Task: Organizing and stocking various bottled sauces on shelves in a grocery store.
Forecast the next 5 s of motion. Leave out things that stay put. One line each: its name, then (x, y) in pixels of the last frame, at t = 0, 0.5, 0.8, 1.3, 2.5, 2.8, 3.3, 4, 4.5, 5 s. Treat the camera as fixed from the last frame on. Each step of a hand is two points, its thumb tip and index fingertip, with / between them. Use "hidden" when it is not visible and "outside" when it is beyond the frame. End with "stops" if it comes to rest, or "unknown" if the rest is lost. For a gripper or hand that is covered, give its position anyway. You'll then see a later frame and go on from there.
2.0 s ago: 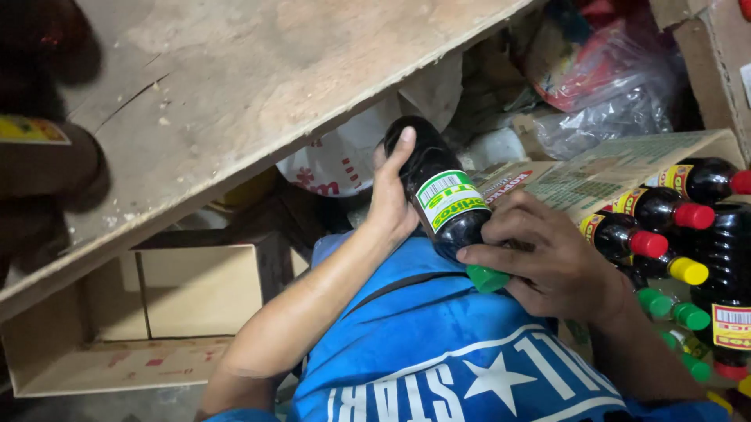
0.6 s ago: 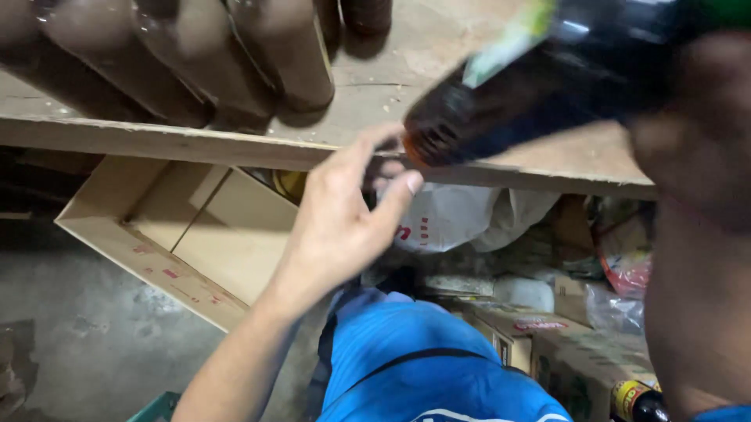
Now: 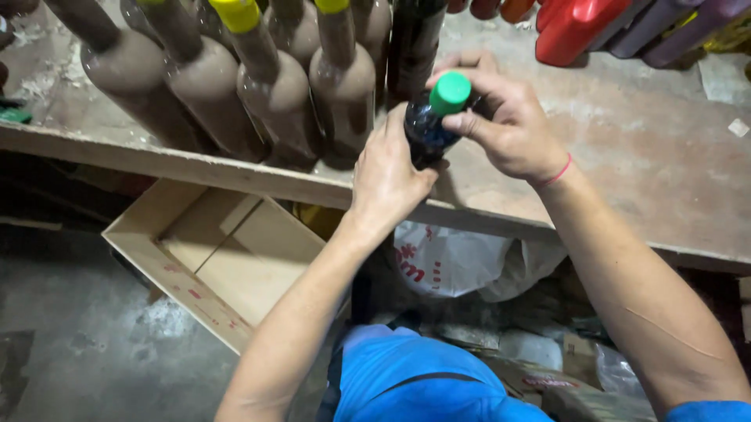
dark patis bottle with green cap: (432, 123) (439, 134) (436, 138) (436, 139) (441, 143) (443, 120) (425, 61) (422, 43) (433, 39) (423, 37)
dark patis bottle with green cap: (414, 41) (426, 14) (427, 20) (431, 16) (433, 4) (431, 15) outside outside outside hidden
left hand: (442, 165)/(409, 103) (444, 170)/(414, 104) (443, 173)/(413, 107) (445, 174)/(413, 108) (451, 177)/(414, 114) (446, 158)/(417, 100) (425, 101)/(398, 50) (446, 92)/(426, 99) (442, 89)/(399, 83) (441, 87)/(404, 89)
right hand: (446, 124)/(437, 90) outside outside outside outside outside outside outside (485, 3)/outside outside

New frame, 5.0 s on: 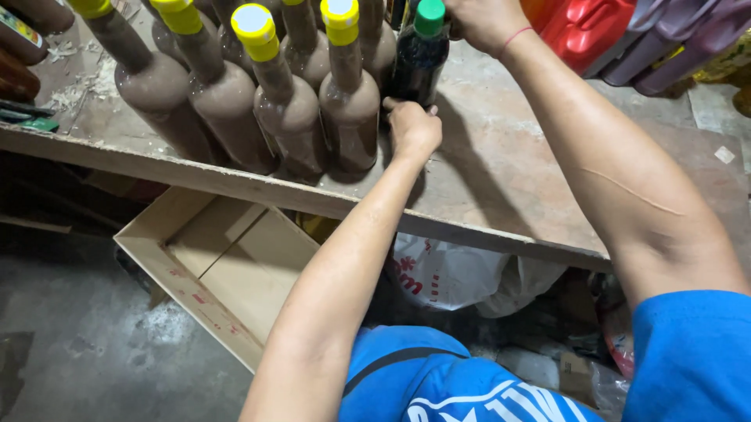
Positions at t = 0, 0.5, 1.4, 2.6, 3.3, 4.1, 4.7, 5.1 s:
left hand: (434, 108)/(399, 109) (433, 111)/(405, 108) (441, 115)/(381, 91) outside outside outside outside outside
right hand: outside/(439, 17) (450, 17)/(437, 16) (498, 50)/(496, 45) outside outside outside outside outside

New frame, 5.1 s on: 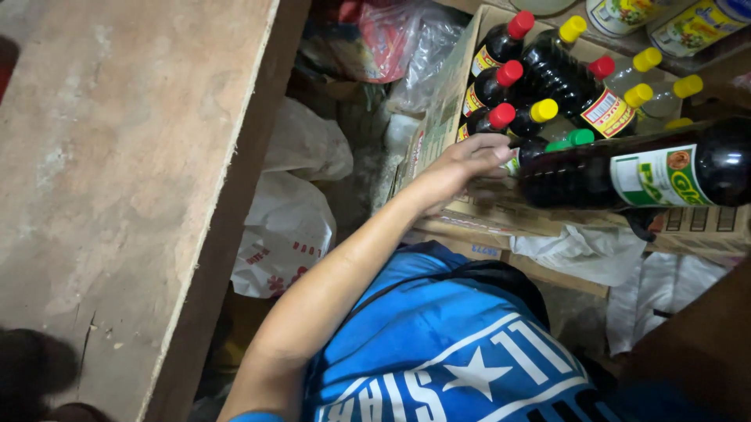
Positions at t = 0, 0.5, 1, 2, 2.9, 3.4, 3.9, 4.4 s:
dark patis bottle with green cap: (640, 172) (450, 173) (337, 239) (207, 276) outside outside outside outside
left hand: (499, 155)/(506, 145) (385, 256)/(419, 191) (281, 318)/(348, 264) (162, 289)/(194, 213) outside outside outside outside
right hand: (741, 135)/(733, 121) (511, 67)/(516, 74) (378, 124)/(367, 109) (213, 221)/(232, 186) (90, 240)/outside outside outside outside

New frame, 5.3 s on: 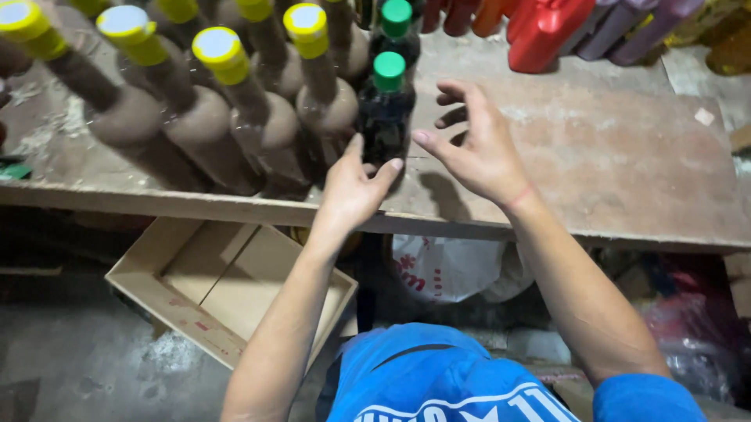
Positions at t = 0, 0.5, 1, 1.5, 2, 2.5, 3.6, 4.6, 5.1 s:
left hand: (396, 164)/(364, 135) (499, 230)/(503, 210) (652, 392)/(665, 383) outside outside outside (749, 379)/(732, 404) (621, 359)/(612, 392) outside
right hand: (418, 139)/(442, 89) (595, 268)/(603, 253) outside outside outside outside outside outside outside

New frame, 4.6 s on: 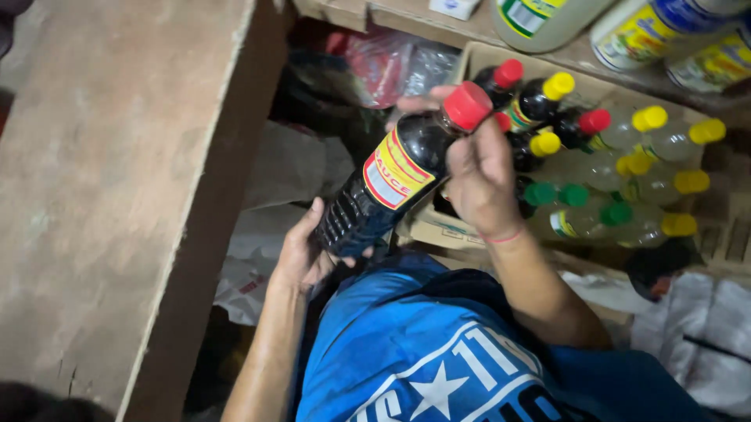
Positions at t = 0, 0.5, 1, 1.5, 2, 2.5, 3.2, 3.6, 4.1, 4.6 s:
soy sauce bottle with red cap: (390, 178) (574, 139) (591, 144) (604, 147) (597, 137) (585, 123) stops
dark patis bottle with green cap: (524, 197) (524, 197) (524, 197) (529, 201) (534, 205) (509, 176) (384, 194) (361, 232) (311, 253) (276, 207)
left hand: (315, 200)/(352, 208) (461, 186)/(483, 211) (549, 222)/(548, 186) (526, 221)/(547, 195) (540, 223)/(561, 186) (502, 161)/(502, 117) (392, 147)/(340, 108) (310, 152)/(304, 157) (284, 221)/(294, 215) (236, 268)/(278, 233)
right hand: (461, 148)/(439, 92) (717, 67)/(678, 65) unknown

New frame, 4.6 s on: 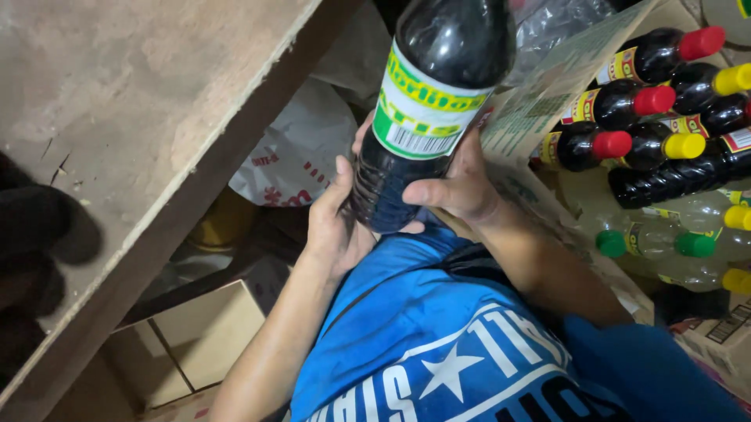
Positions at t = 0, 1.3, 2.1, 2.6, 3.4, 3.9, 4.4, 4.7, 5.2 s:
dark patis bottle with green cap: (425, 111) (353, 203) outside outside outside outside outside outside outside
left hand: (336, 158)/(388, 140) (285, 200)/(329, 211) (10, 417)/outside outside (17, 334)/outside (34, 322)/outside (37, 339)/outside (42, 335)/outside (24, 338)/outside
right hand: (411, 200)/(393, 108) (378, 187)/(336, 157) outside outside outside outside (71, 288)/outside (85, 272)/outside outside

